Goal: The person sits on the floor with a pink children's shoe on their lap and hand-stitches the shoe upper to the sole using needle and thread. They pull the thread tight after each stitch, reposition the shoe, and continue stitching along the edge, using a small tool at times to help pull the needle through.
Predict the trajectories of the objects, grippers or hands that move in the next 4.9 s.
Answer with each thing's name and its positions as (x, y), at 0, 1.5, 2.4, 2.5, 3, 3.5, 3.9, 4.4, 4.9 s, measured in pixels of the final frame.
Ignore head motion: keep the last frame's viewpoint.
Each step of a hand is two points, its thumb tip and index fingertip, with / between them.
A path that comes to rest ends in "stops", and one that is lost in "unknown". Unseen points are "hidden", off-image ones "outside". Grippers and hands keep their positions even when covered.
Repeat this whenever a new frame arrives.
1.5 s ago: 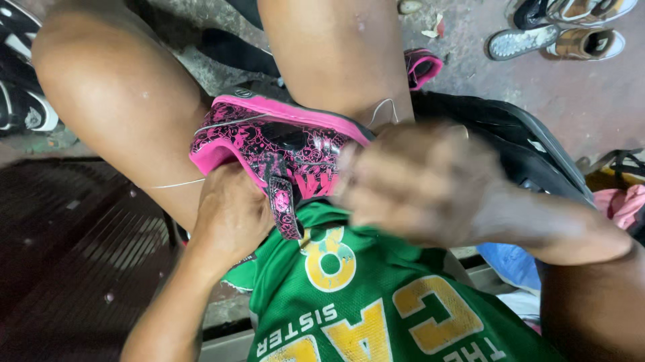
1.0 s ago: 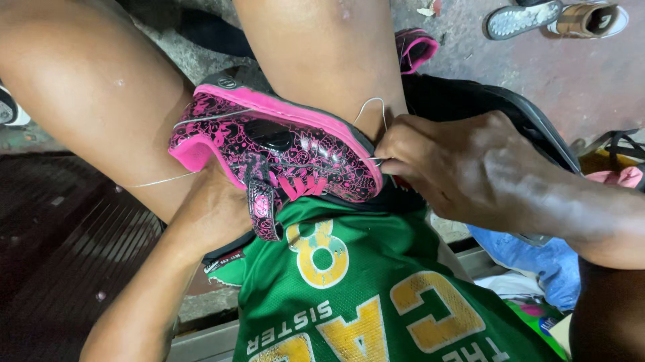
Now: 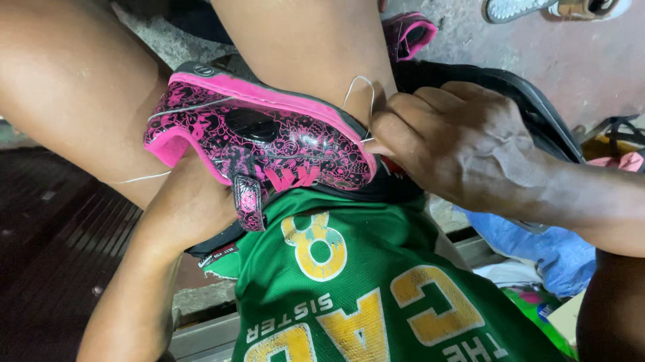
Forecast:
pink and black patterned child's shoe: (258, 136) (268, 118) (270, 132) (269, 133) (262, 121) (260, 122) (253, 121) (251, 133) (258, 133)
wooden-handled stitching awl: (373, 140) (429, 120) (417, 136) (435, 142) (443, 94) (419, 135) (452, 146) (404, 148) (404, 152)
white stitching thread: (361, 85) (372, 128) (360, 132) (367, 122) (358, 128) (343, 144) (387, 174) (387, 190) (378, 165)
left hand: (265, 176)/(271, 154) (363, 148)/(365, 131) (334, 157)/(329, 107) (345, 158)/(345, 102) (323, 147)/(332, 117) (320, 152)/(326, 107) (383, 185)/(393, 92) (390, 186)/(387, 95) (405, 189)/(379, 65)
right hand: (375, 153)/(390, 132) (393, 155)/(444, 117) (389, 171)/(391, 151) (410, 173)/(414, 162) (403, 98)/(414, 92) (381, 151)/(391, 137) (412, 189)/(424, 164) (359, 175)/(379, 149) (487, 87)/(471, 77)

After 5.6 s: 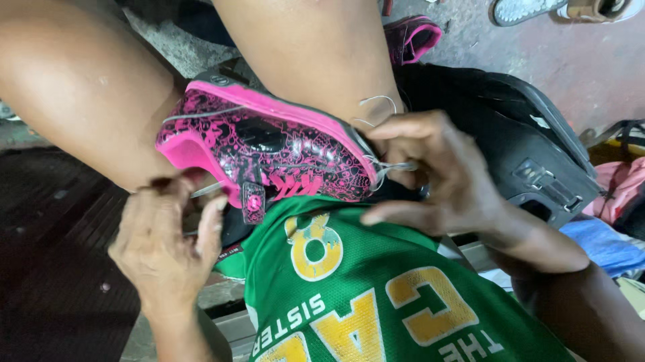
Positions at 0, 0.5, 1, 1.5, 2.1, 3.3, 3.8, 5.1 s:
pink and black patterned child's shoe: (264, 146) (260, 147) (256, 146) (258, 147) (259, 149) (271, 160) (280, 166) (272, 164)
wooden-handled stitching awl: (408, 166) (390, 156) (387, 158) (431, 166) (446, 157) (460, 111) (378, 188) hidden
white stitching thread: (207, 189) (144, 180) (369, 108) (370, 158) (385, 162) (393, 145) (183, 187) (183, 187)
left hand: (222, 195)/(189, 185) (25, 215)/(20, 242) (228, 184)/(209, 194) (223, 179)/(214, 190) (219, 194)/(214, 181) (304, 240)/(284, 171) (336, 209)/(318, 187) (344, 206)/(309, 184)
right hand: (365, 221)/(379, 131) (343, 187)/(359, 128) (342, 193)/(353, 136) (405, 208)/(393, 109) (409, 178)/(417, 171) (479, 91)/(439, 116) (399, 195)/(377, 181) (375, 195)/(370, 193)

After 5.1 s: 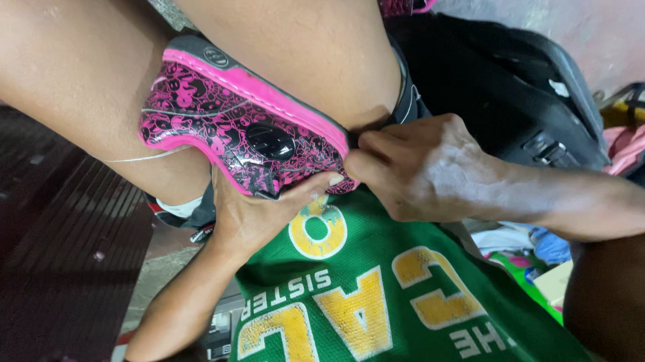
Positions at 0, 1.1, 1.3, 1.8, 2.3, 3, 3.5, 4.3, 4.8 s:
pink and black patterned child's shoe: (252, 129) (266, 111) (277, 128) (283, 137) (263, 122) (287, 150) (281, 152) (280, 152) (276, 161)
wooden-handled stitching awl: hidden (395, 163) (395, 163) (395, 163) (395, 163) (397, 176) (372, 170) (412, 152) (440, 140)
white stitching thread: (141, 158) (217, 166) (217, 183) (232, 194) (128, 192) (165, 194) (173, 198) (175, 197) (390, 164)
left hand: (337, 179)/(296, 153) (214, 182)/(185, 165) (198, 192)/(182, 190) (190, 204)/(196, 200) (198, 188)/(195, 172) (289, 191)/(294, 182) (296, 190)/(298, 168) (288, 201)/(292, 166) (275, 199)/(283, 176)
right hand: (371, 166)/(366, 165) (276, 196)/(281, 192) (300, 235)/(274, 214) (292, 235)/(261, 215) (284, 204)/(279, 182) (374, 210)/(366, 163) (376, 184)/(381, 175) (392, 181)/(381, 178) (406, 166)/(481, 152)

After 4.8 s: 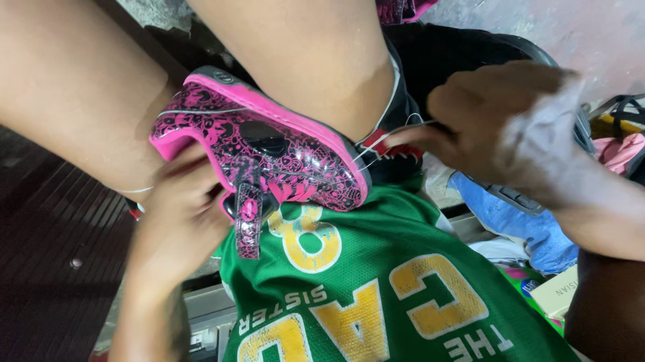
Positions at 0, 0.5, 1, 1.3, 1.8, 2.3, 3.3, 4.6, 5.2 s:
wooden-handled stitching awl: (428, 125) (435, 142) (442, 167) (381, 173) (399, 168) (420, 164) hidden (234, 105) (416, 167)
white stitching thread: (378, 149) (380, 147) (385, 176) (339, 182) (359, 174) (325, 155) (347, 157) (186, 107) (374, 168)
left hand: (258, 184)/(266, 159) (356, 178)/(365, 152) (359, 179)/(373, 111) (368, 208)/(354, 105) (384, 206)/(336, 94) (164, 188)/(161, 169) (238, 186)/(220, 178) (240, 181)/(202, 201) (219, 185)/(217, 171)
right hand: (394, 151)/(470, 135) (390, 160)/(446, 138) (408, 191)/(409, 183) (367, 185)/(367, 173) (451, 141)/(443, 124) (399, 202)/(397, 142) (392, 175)/(379, 129) (226, 128)/(227, 115) (404, 180)/(408, 169)

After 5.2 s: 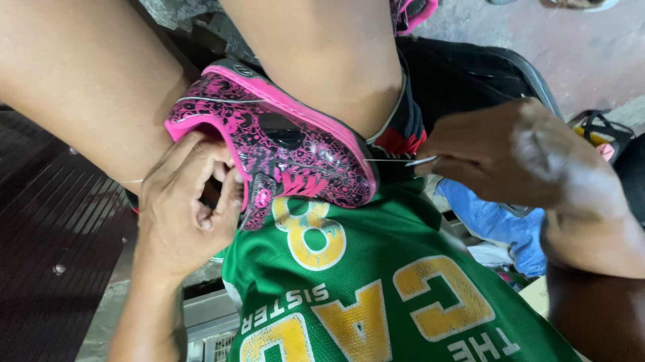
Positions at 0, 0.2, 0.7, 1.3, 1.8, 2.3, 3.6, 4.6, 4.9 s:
pink and black patterned child's shoe: (276, 141) (273, 140) (267, 140) (262, 138) (259, 142) (259, 142) (259, 141) (244, 123) (277, 115)
wooden-handled stitching awl: (428, 160) (455, 131) hidden hidden (365, 157) (363, 159) (361, 158) (402, 137) (416, 131)
white stitching thread: (388, 160) (388, 152) (116, 174) (398, 102) (398, 102) (398, 102) (398, 102) (104, 185) (110, 164)
left hand: (231, 175)/(232, 159) (247, 177)/(248, 154) (246, 186)/(210, 197) (312, 185)/(300, 161) (309, 187)/(290, 159) (312, 189)/(289, 162) (328, 196)/(302, 169) (21, 194)/(10, 190) (223, 187)/(200, 168)
right hand: (417, 172)/(421, 161) (418, 152)/(403, 144) (361, 146)/(368, 165) (413, 158)/(390, 130) (391, 169)/(362, 149) (396, 164)/(366, 149) (394, 171)/(368, 154) (291, 202)/(237, 173) (279, 209)/(276, 191)

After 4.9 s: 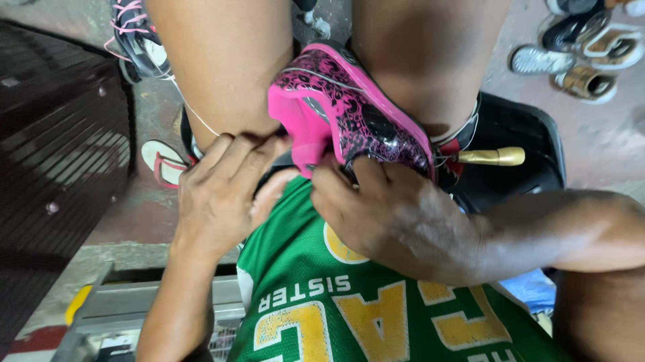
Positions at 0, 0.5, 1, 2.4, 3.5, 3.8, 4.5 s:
pink and black patterned child's shoe: (353, 116) (351, 137) (355, 137) (344, 148) (342, 145) (342, 140) (387, 122)
wooden-handled stitching awl: (486, 157) (486, 157) (486, 157) (442, 171) (442, 164) (488, 148) (489, 169)
white stitching thread: (202, 121) (288, 180) (241, 154) (226, 152) (240, 152) (440, 159) (451, 165)
left hand: (290, 170)/(278, 147) (264, 163)/(266, 152) (331, 169)/(339, 162) (337, 194)/(346, 177) (339, 185)/(341, 165) (319, 169)/(332, 156) (440, 150)/(447, 136)
right hand: (342, 203)/(344, 185) (343, 240)/(339, 222) (345, 245)/(334, 229) (451, 181)/(448, 168) (447, 172)/(458, 159) (451, 166)/(523, 160) (462, 191)/(462, 146)

